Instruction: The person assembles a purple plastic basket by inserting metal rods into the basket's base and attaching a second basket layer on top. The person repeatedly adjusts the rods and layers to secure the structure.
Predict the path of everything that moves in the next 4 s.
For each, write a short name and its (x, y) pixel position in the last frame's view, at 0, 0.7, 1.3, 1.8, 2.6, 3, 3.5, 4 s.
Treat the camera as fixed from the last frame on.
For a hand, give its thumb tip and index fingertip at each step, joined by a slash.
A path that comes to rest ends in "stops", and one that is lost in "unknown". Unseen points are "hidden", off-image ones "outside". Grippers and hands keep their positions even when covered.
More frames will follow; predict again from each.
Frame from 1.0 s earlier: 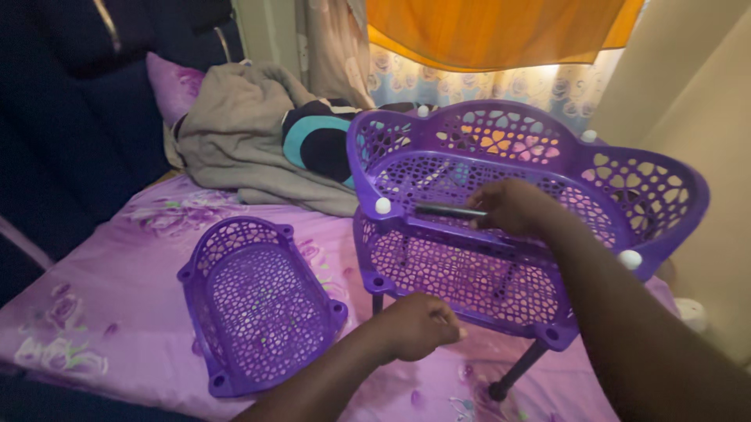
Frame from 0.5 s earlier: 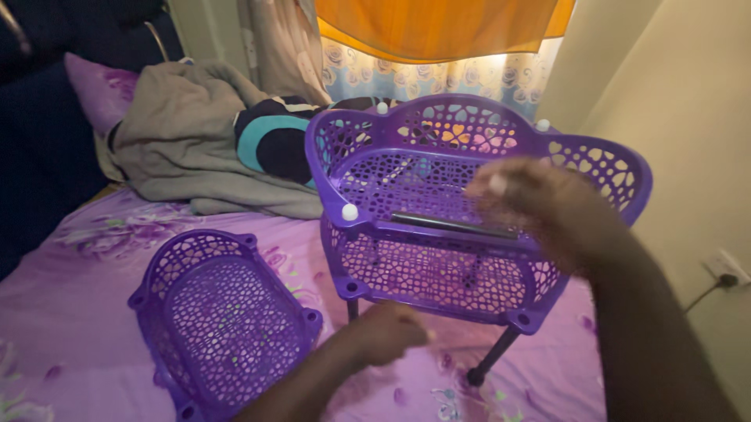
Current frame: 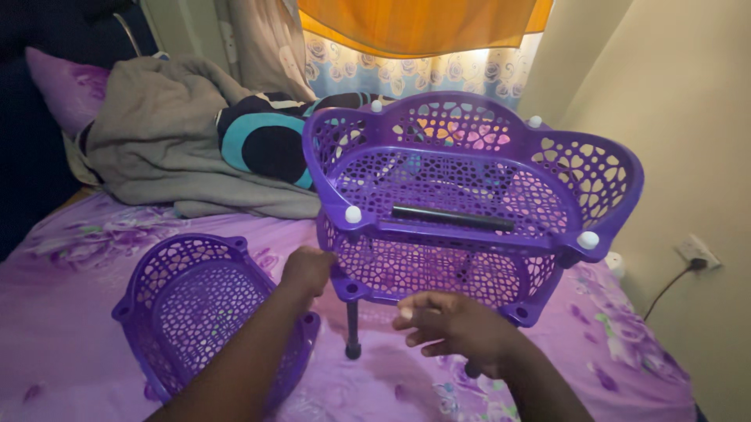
purple two-tier basket rack: (458, 211) (460, 210) (471, 221) (487, 222) (515, 243) (515, 238) (501, 218) (500, 221)
black rod: (452, 218) (452, 218) (490, 192) (504, 174) (511, 194) (517, 188) (537, 195) (553, 200)
black rod: hidden hidden (474, 212) (489, 200) (521, 220) (534, 220) (561, 220) (583, 226)
left hand: (333, 256)/(333, 270) (338, 223)/(337, 223) (403, 192)/(402, 178) (425, 184)/(432, 178) (452, 236)/(454, 231) (453, 223)/(453, 217) (437, 225)/(431, 227) (432, 232)/(431, 232)
right hand: (411, 310)/(405, 314) (436, 219)/(414, 235) (492, 242)/(482, 245) (541, 268)/(530, 270) (618, 278)/(606, 283) (645, 231)/(633, 251) (458, 247)/(467, 235) (472, 238)/(471, 227)

